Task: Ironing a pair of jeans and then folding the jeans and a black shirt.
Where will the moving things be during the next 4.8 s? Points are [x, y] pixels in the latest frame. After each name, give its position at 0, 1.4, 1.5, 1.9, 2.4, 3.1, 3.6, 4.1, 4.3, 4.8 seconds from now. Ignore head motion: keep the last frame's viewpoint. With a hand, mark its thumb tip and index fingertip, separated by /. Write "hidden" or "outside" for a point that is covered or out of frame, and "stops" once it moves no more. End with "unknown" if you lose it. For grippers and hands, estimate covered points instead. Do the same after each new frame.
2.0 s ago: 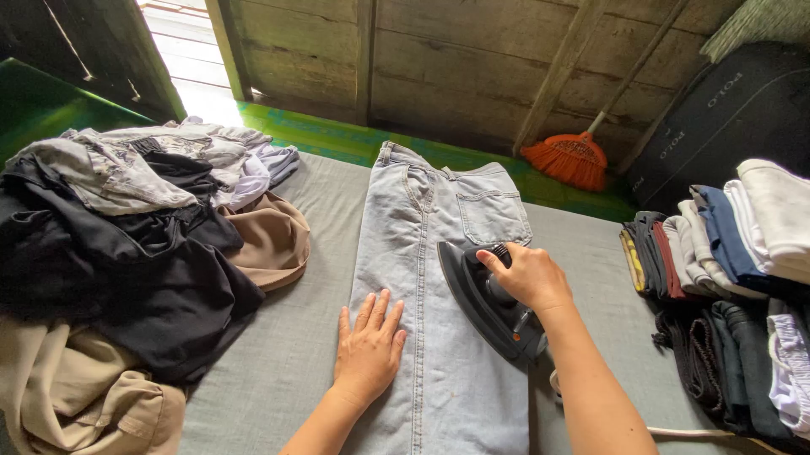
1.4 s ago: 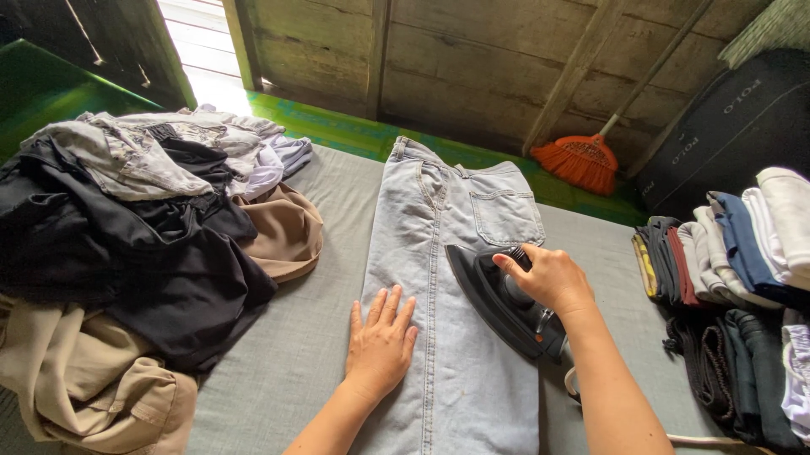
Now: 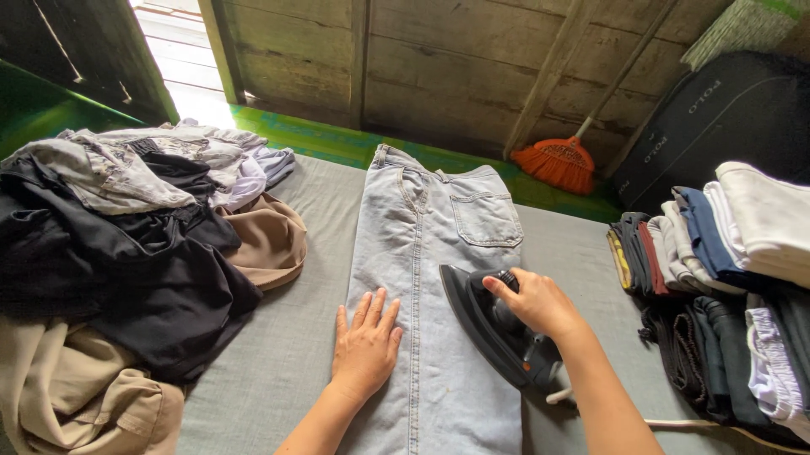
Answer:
light blue jeans: [430, 303] [430, 303] [430, 303] [430, 303] [430, 303] [434, 314] [434, 333] [433, 329] [434, 338] [431, 329]
black clothes iron: [501, 329] [486, 316] [493, 335] [600, 395] [622, 374] stops
left hand: [399, 331]/[395, 301] [399, 328]/[394, 298] [399, 329]/[394, 299] [395, 330]/[388, 299] [369, 311]/[355, 280] [367, 312]/[348, 283] [354, 367]/[350, 306] [364, 326]/[342, 278] [355, 363]/[352, 306] [348, 329]/[338, 287]
right hand: [486, 281]/[509, 291] [473, 261]/[498, 268] [484, 281]/[511, 288] [601, 335]/[634, 346] [527, 369]/[548, 368] [494, 394]/[518, 378] outside/[519, 436] [511, 354]/[518, 339] [517, 394]/[517, 370] [524, 295]/[539, 282]

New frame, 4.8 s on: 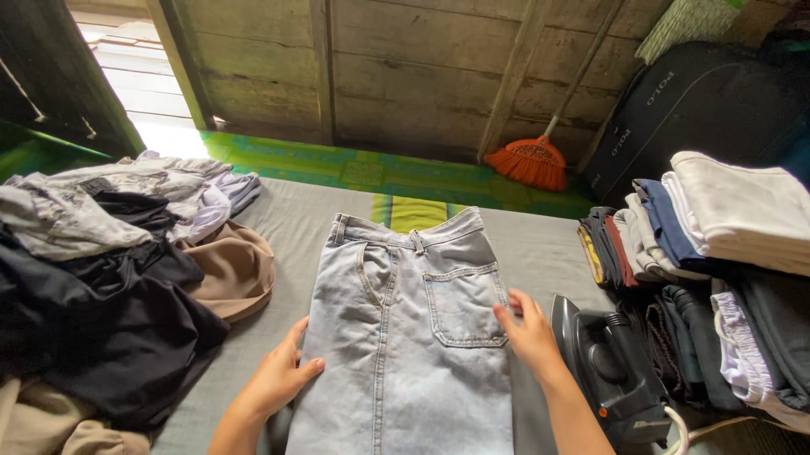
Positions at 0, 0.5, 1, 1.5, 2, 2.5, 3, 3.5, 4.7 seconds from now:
light blue jeans: [408, 354] [393, 331] [395, 329] [401, 318] [406, 321] [401, 322] stops
left hand: [322, 365]/[308, 321] [312, 355]/[299, 333] [314, 255]/[314, 256] [347, 244]/[346, 241] [361, 249]/[354, 253] [327, 255]/[341, 252] [336, 246]/[333, 249] [346, 239]/[332, 255] [347, 270]/[362, 245]
right hand: [497, 308]/[511, 292] [448, 289]/[457, 273] [457, 232]/[462, 227] [466, 238]/[475, 232] [472, 236]/[471, 242] [467, 233]/[473, 241] [467, 232]/[473, 240] [469, 231]/[473, 240] [422, 259]/[427, 240]

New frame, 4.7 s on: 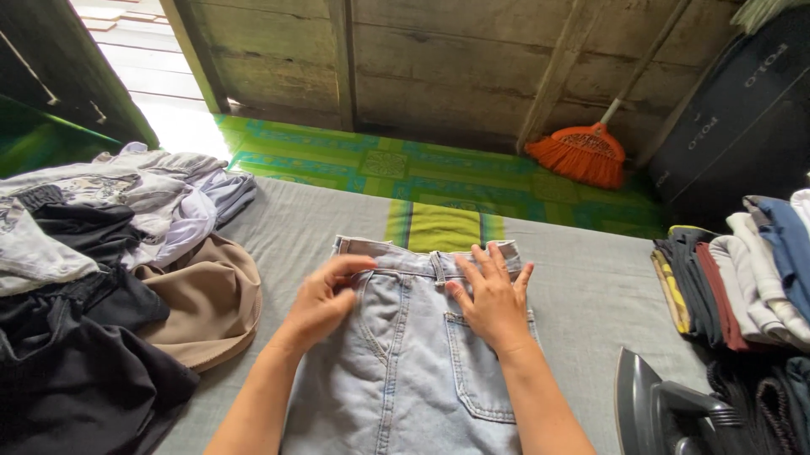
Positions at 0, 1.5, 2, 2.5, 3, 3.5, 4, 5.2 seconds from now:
left hand: [351, 298]/[371, 265] [362, 273]/[369, 268] [359, 271]/[365, 266] [351, 292]/[358, 300] [344, 288]/[358, 298] [338, 303]/[344, 304] [353, 256]/[345, 255] [353, 260]/[336, 253]
right hand: [448, 285]/[456, 258] [365, 363]/[344, 349] [359, 383]/[348, 336] [365, 368]/[353, 331] [353, 404]/[336, 335] [357, 379]/[372, 334] [406, 290]/[417, 256] [496, 253]/[534, 231]

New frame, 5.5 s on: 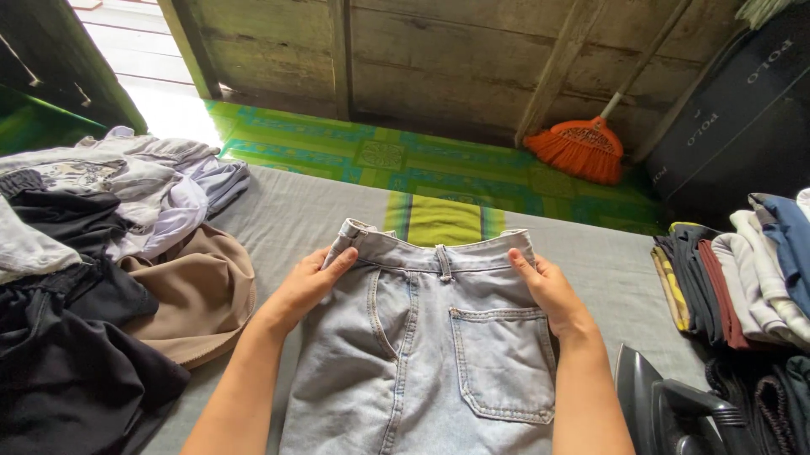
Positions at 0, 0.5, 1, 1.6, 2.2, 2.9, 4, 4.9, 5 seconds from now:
light blue jeans: [423, 356] [411, 354] [409, 371] [411, 394] [407, 395] [409, 392] [407, 389] [405, 381] [404, 381]
left hand: [352, 253]/[357, 255] [352, 263]/[332, 237] [494, 418]/[505, 366] [501, 420]/[509, 372] [491, 434]/[493, 395] [504, 431]/[534, 431] [451, 423]/[475, 422] outside/[550, 438] outside/[547, 421]
right hand: [514, 252]/[502, 257] [495, 259]/[505, 254] [506, 338]/[539, 277] [522, 424]/[539, 389] [544, 439]/[548, 415] [534, 425]/[531, 396] [529, 427]/[534, 424] [529, 416]/[537, 386] [550, 407]/[542, 380]

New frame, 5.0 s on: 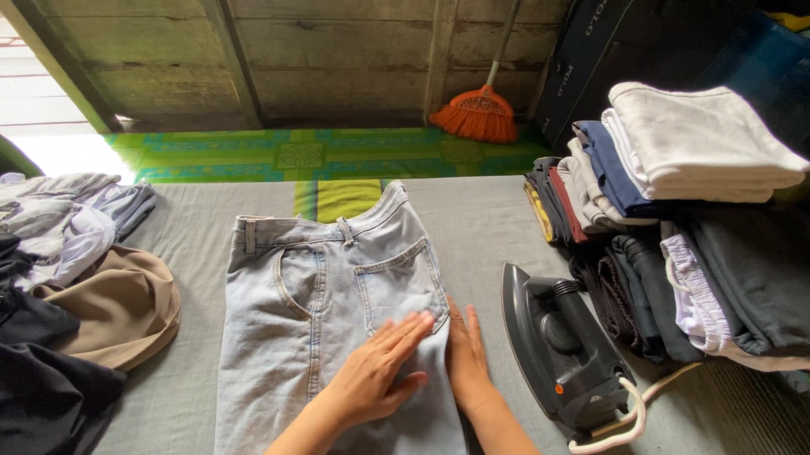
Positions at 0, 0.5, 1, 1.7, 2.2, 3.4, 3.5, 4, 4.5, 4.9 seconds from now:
black clothes iron: [564, 351] [564, 351] [564, 351] [564, 351] [564, 351] [571, 349] [563, 347] [422, 306] [377, 282] [431, 323]
left hand: [420, 375]/[430, 322] [426, 373]/[415, 316] [402, 343]/[395, 301] [401, 340]/[385, 297] [400, 338]/[384, 294] [340, 297]/[342, 275] [330, 297]/[334, 275] [308, 293]/[310, 271] [307, 282]/[289, 250] [306, 283]/[289, 251]
right hand: [455, 325]/[450, 307] [444, 311]/[458, 277] [409, 333]/[402, 304] [392, 258]/[407, 229] [396, 251]/[406, 224] [550, 304]/[581, 303] [543, 300]/[574, 284] [398, 264]/[431, 257] [351, 248]/[380, 236] [410, 288]/[440, 278]

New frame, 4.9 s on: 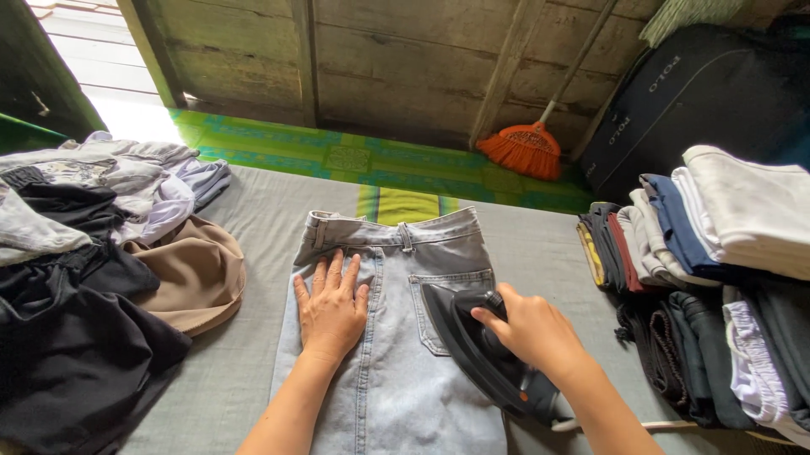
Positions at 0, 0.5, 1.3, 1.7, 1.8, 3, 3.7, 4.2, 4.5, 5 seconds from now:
black clothes iron: [489, 350] [452, 310] [480, 362] [467, 326] [457, 315] [442, 304] [521, 364] [463, 310] [454, 305] [473, 354]
right hand: [473, 312]/[500, 307] [432, 274]/[458, 263] [457, 335]/[485, 326] [451, 287]/[483, 284] [438, 278]/[466, 266] [422, 268]/[447, 253] [513, 316]/[540, 317] [453, 264]/[485, 263] [442, 258]/[472, 255] [459, 340]/[485, 328]

